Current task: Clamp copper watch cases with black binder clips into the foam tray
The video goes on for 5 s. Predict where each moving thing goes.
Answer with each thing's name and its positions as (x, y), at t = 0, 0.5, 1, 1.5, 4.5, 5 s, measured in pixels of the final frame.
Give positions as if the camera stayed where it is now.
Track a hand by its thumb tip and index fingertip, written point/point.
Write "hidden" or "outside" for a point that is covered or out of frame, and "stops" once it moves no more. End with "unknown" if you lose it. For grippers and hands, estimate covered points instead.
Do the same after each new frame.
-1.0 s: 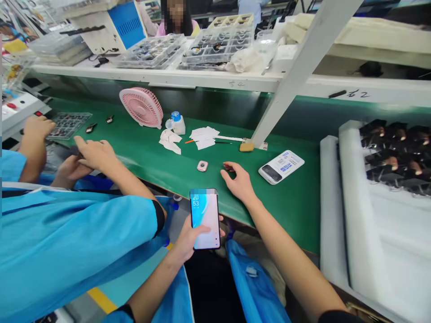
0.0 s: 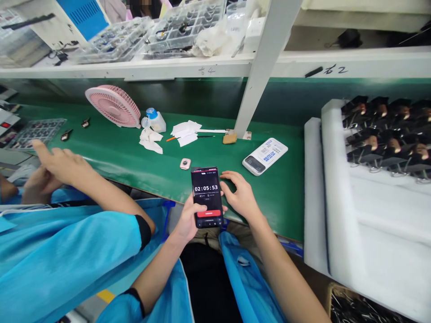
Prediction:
copper watch case: (185, 163) (185, 163) (185, 163) (185, 163) hidden (225, 146)
left hand: (208, 206)/(209, 182) (214, 209)/(213, 185) (214, 210)/(215, 189) (206, 218)/(216, 194) unknown

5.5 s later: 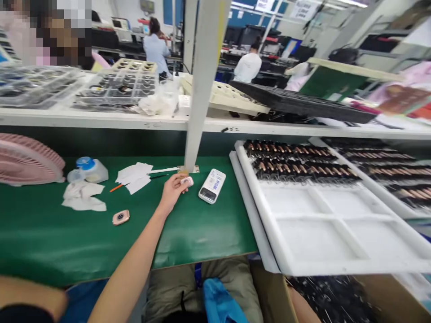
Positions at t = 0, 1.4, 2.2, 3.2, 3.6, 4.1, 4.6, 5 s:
copper watch case: (187, 181) (188, 183) (186, 188) (196, 183) (191, 184) (194, 184) (188, 191) (188, 194)
black binder clip: hidden (200, 188) (194, 191) (198, 192) (190, 194) (193, 195) (182, 204) (182, 207)
left hand: (191, 182)/(187, 177) (186, 185)/(184, 178) (189, 189)/(189, 182) (197, 182)/(197, 177) (195, 185)/(194, 179) (195, 185)/(194, 178) (191, 191)/(192, 184) (192, 194)/(193, 186)
right hand: (260, 273)/(258, 269) (201, 188)/(198, 187) (200, 190)/(196, 188) (301, 267)/(306, 270) unknown

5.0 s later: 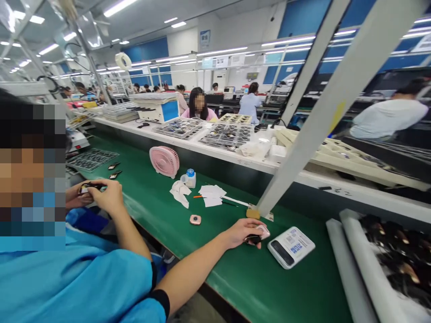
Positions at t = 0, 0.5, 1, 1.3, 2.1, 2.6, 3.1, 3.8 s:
copper watch case: (262, 231) (263, 230) (264, 240) (259, 246) (258, 253) outside outside hidden
black binder clip: (253, 240) (253, 237) (250, 238) (248, 239) (249, 241) outside outside hidden
black binder clip: hidden hidden outside (281, 266) (269, 263) outside hidden hidden
left hand: (266, 233)/(266, 228) (269, 234)/(267, 226) (269, 243)/(270, 236) (266, 250)/(268, 246) (267, 260)/(269, 256) (269, 224)/(266, 221) (266, 226)/(261, 219) (267, 226)/(261, 220)

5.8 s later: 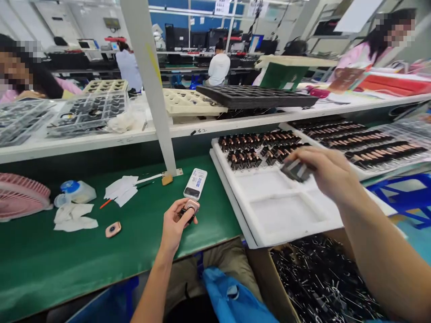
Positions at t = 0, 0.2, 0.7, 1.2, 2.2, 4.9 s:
copper watch case: (113, 229) (113, 229) (113, 229) (113, 229) (113, 229) (157, 202)
copper watch case with clip: (191, 208) (188, 218) (184, 244) (187, 259) (193, 261) hidden
black binder clip: hidden (230, 233) (206, 232) (201, 254) (212, 257) hidden
left hand: (194, 207)/(193, 201) (189, 217)/(188, 209) (179, 245)/(182, 234) (189, 258)/(195, 247) (196, 257)/(200, 235) (163, 203)/(155, 198)

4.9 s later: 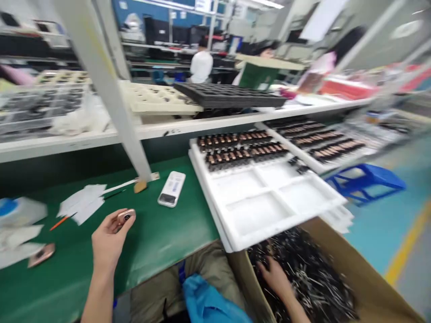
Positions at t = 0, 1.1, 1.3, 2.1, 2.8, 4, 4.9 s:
copper watch case: (127, 215) (161, 203) (161, 202) (153, 207) (144, 226) (148, 228) (151, 226)
black binder clip: hidden hidden hidden (187, 213) (163, 225) (141, 237) (141, 236)
left hand: (136, 214)/(129, 209) (166, 206)/(161, 199) (165, 204)/(160, 197) (156, 211)/(152, 203) (143, 227)/(141, 218) (152, 229)/(148, 219) (155, 228)/(152, 221)
right hand: (251, 254)/(253, 249) (260, 257)/(263, 257) (275, 255)/(276, 260) (183, 233)/(183, 235) (169, 224)/(164, 224) unknown

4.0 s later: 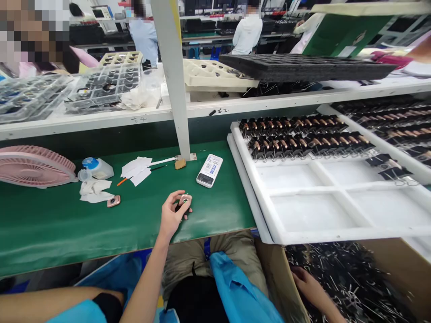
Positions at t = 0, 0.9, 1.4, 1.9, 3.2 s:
black binder clip: hidden hidden hidden outside (195, 200)

